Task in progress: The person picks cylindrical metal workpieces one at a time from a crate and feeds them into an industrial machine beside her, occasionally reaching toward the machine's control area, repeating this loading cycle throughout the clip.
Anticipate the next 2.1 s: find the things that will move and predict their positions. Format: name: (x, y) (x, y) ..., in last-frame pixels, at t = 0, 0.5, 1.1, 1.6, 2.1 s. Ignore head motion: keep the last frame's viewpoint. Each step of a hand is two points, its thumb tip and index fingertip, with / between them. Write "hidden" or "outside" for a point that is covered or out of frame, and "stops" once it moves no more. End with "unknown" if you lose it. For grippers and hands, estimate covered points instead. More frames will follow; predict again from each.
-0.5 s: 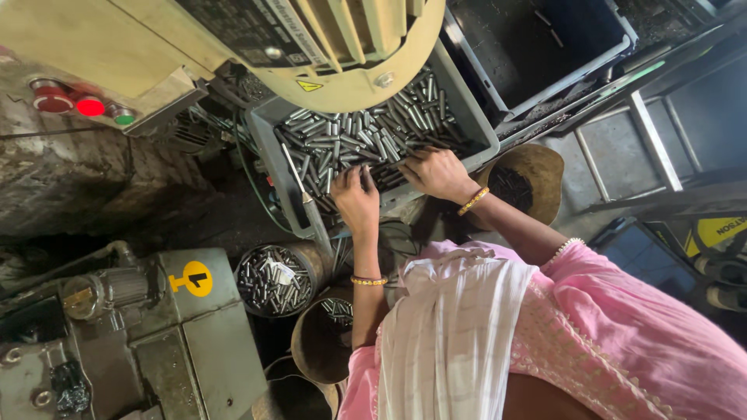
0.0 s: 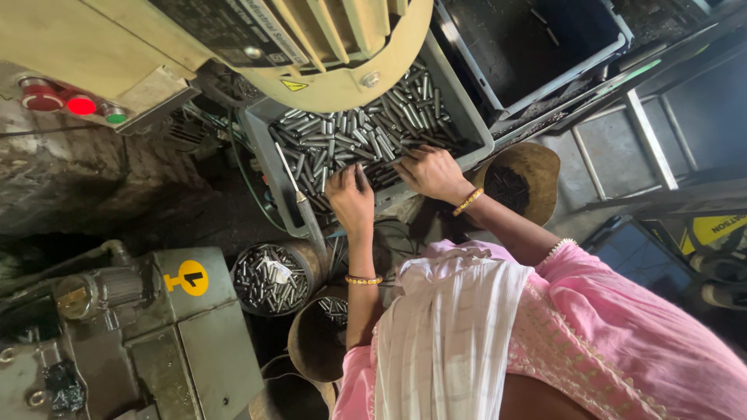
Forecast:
cylindrical metal pin: (360, 177) (358, 177) (356, 180) (363, 133) outside
left hand: (359, 167)/(353, 166) (357, 168)/(352, 168) (356, 169)/(349, 171) (376, 116)/(363, 111) outside
right hand: (396, 170)/(409, 167) (397, 171)/(407, 167) (397, 177)/(408, 173) (377, 81)/(377, 70) (314, 9)/(309, 9)

